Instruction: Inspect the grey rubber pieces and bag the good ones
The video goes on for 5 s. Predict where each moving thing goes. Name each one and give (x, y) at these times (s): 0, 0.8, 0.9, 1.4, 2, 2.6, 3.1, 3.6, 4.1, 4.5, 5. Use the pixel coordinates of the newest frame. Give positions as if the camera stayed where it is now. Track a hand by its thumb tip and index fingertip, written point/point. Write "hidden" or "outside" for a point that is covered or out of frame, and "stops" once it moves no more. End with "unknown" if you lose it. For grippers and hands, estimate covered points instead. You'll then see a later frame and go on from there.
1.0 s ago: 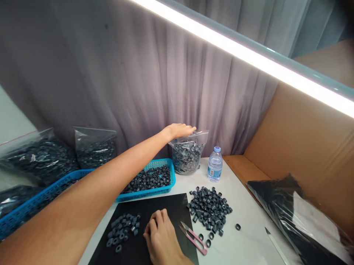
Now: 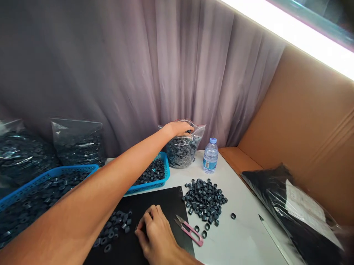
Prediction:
pink thread snips: (189, 230) (189, 230) (189, 230) (189, 230) (189, 230) (189, 230) (189, 230) (189, 230) (188, 231) (179, 227) (169, 240)
grey rubber ring: hidden hidden hidden hidden (146, 221) (151, 233) (151, 242) (154, 247) (153, 237) (154, 236) (156, 237)
left hand: (192, 138)/(193, 134) (187, 127)/(186, 128) (182, 130)/(180, 129) (163, 157)/(164, 156) (146, 225)/(151, 222) (152, 238)/(157, 227) (153, 245)/(163, 234) (154, 247)/(162, 239) (151, 233)/(157, 232) (151, 235)/(160, 228) (154, 236)/(159, 231)
right hand: (143, 231)/(139, 229) (145, 221)/(143, 221) (144, 222)/(143, 222) (150, 213)/(149, 216) (168, 188)/(170, 187) (183, 152)/(182, 146) (181, 148)/(181, 143) (175, 160)/(175, 157) (187, 231)/(189, 230) (185, 231)/(182, 228) (171, 250)/(166, 234)

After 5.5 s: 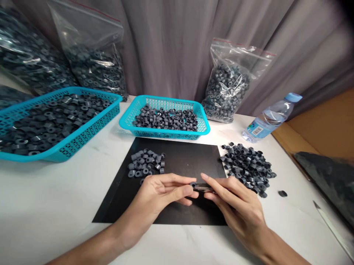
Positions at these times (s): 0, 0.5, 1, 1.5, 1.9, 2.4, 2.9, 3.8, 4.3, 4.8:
pink thread snips: (207, 188) (207, 188) (208, 188) (208, 190) (207, 192) (207, 191) (207, 192) (208, 195) (217, 190) (208, 189)
grey rubber ring: (193, 186) (195, 186) (197, 188) (198, 190) (198, 193) (198, 191) (198, 192) (199, 196) (201, 193) (199, 190)
left hand: (193, 185)/(196, 181) (193, 188)/(197, 183) (197, 187)/(201, 187) (196, 190)/(201, 191) (197, 192)/(203, 194) (196, 191)/(202, 194) (196, 191)/(203, 195) (196, 195)/(201, 200) (197, 194)/(203, 193) (196, 191)/(201, 183)
right hand: (213, 196)/(204, 176) (214, 194)/(205, 176) (213, 193)/(206, 176) (214, 195)/(207, 179) (214, 196)/(207, 181) (215, 194)/(207, 179) (215, 196)/(209, 180) (216, 198)/(208, 184) (223, 194)/(216, 178) (216, 195)/(207, 178)

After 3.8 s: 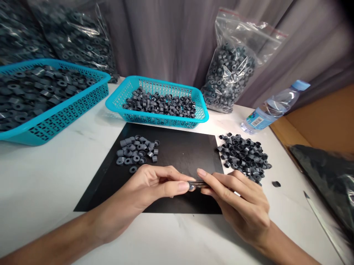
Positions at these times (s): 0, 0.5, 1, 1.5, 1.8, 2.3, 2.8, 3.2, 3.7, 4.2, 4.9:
pink thread snips: (201, 185) (212, 179) (202, 179) (203, 179) (202, 179) stops
grey rubber ring: (191, 186) (194, 183) (191, 180) stops
left hand: (188, 185)/(194, 190) (190, 183)/(197, 183) (188, 181)/(195, 173) (189, 180)/(194, 178) (189, 180)/(195, 180) (188, 179)/(194, 179) (188, 176)/(195, 172) (187, 175)/(194, 167) stops
right hand: (209, 188)/(203, 173) (217, 184)/(211, 166) (209, 185)/(202, 167) (209, 184)/(202, 168) (207, 183)/(201, 168) (207, 185)/(201, 169) (207, 184)/(201, 168) (206, 182)/(199, 167) (207, 182)/(200, 167) stops

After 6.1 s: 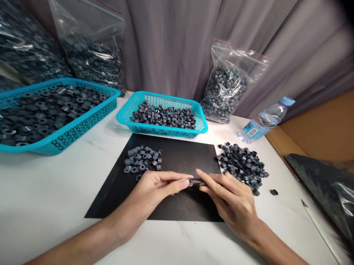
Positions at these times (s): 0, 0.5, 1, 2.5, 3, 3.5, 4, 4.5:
pink thread snips: (201, 182) (210, 168) (204, 170) (215, 172) stops
left hand: (188, 180)/(192, 176) (190, 180)/(194, 174) (189, 185)/(193, 179) (138, 136)/(152, 143) (145, 142)/(158, 141) (155, 156)/(161, 156) (159, 161)/(162, 155) (161, 155)/(162, 151)
right hand: (206, 187)/(198, 171) (211, 174)/(205, 158) (204, 174)/(197, 158) unknown

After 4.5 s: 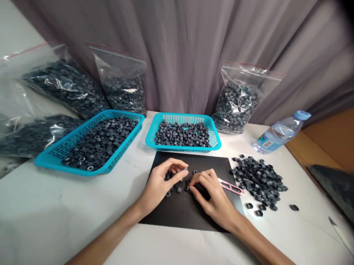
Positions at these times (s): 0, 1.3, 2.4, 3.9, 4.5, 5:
grey rubber ring: hidden (185, 173) (190, 175) (192, 177) stops
left hand: (187, 173)/(187, 169) (182, 168)/(189, 169) (193, 179)/(192, 171) (193, 180)/(194, 169) (195, 183)/(196, 175) (195, 181)/(194, 176)
right hand: (193, 189)/(190, 189) (200, 183)/(197, 182) (204, 183)/(198, 179) (201, 183)/(200, 177) (202, 184)/(202, 177) (208, 179)/(208, 178)

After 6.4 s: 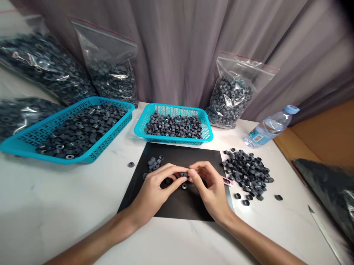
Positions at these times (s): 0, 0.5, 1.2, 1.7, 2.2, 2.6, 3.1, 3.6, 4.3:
grey rubber ring: (183, 175) (151, 145) hidden hidden (170, 180) (169, 180) (167, 179) (166, 178) (165, 175)
grey rubber ring: (187, 175) hidden hidden hidden (166, 183) (166, 182) (164, 182) (162, 180) (160, 179)
grey rubber ring: (131, 164) (129, 165) (127, 167) (174, 174) (185, 179) (186, 182) (185, 179) (181, 172) (169, 167)
left hand: (185, 177)/(189, 172) (153, 145)/(158, 143) (134, 170)/(127, 167) (181, 176)/(179, 176) (188, 182)/(188, 177) (189, 184)/(188, 181) (186, 183)/(188, 178) (179, 169)/(180, 175) (169, 162)/(174, 166)
right hand: (191, 171)/(191, 170) (190, 173)/(186, 173) (188, 172)/(186, 175) (188, 174)/(185, 175) (194, 175)/(191, 177) (194, 181)/(192, 174) (192, 181)/(191, 175) (192, 179)/(188, 174) (184, 177)/(176, 174)

